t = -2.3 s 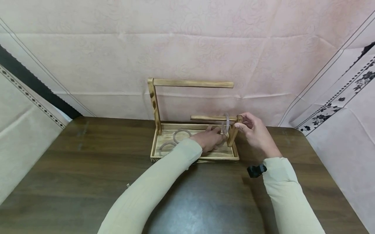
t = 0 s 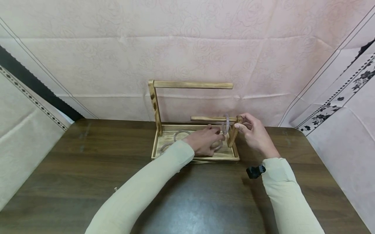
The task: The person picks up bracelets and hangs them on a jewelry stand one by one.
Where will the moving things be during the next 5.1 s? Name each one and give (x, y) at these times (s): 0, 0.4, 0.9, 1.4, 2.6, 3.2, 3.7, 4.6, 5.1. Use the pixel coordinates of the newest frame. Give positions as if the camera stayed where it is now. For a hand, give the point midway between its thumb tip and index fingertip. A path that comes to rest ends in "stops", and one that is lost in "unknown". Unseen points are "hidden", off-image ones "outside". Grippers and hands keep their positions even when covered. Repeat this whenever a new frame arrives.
translucent pale pink bangle: (216, 143) (213, 142) (209, 141) (207, 141) (206, 140) (203, 139) (199, 139) (192, 136) (191, 132)
left hand: (217, 146) (214, 146) (212, 144) (210, 143) (210, 144) (209, 144) (204, 144) (193, 140) (191, 136)

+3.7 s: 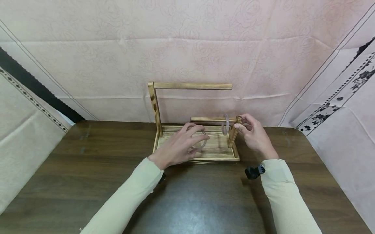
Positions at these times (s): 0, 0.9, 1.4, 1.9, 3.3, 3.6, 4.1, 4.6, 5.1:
translucent pale pink bangle: (199, 140) (192, 137) (191, 133) (192, 130) (198, 127) (199, 126) (203, 126) (206, 126) (208, 126)
left hand: (204, 145) (193, 141) (191, 137) (192, 134) (199, 130) (200, 130) (204, 130) (206, 130) (209, 129)

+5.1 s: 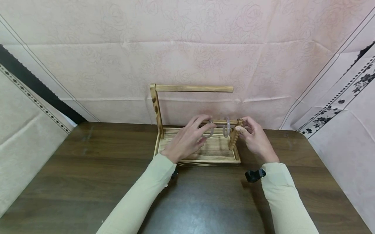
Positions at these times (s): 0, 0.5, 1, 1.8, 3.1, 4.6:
left hand: (210, 132) (211, 131) (213, 130) (211, 129) (172, 112) (158, 111)

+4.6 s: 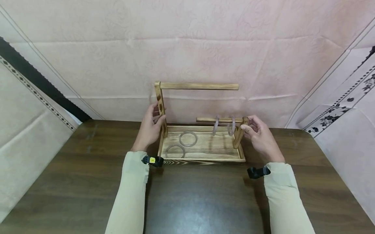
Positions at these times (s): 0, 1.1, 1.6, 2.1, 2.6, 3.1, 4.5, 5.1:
right hand: (241, 125) (240, 124) (239, 123) (237, 118) (225, 121) (214, 124) (192, 135) (182, 142)

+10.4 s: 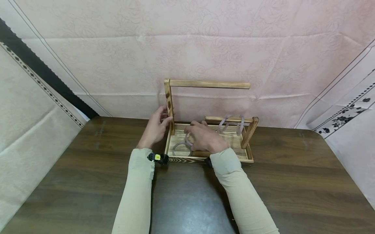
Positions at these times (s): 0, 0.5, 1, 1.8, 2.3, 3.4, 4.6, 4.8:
translucent pale pink bangle: (192, 140) (191, 139) (190, 138) (188, 136) (188, 134) (190, 127) (204, 115) (205, 114)
right hand: (186, 142) (185, 142) (185, 141) (183, 139) (182, 137) (184, 128) (198, 115) (200, 113)

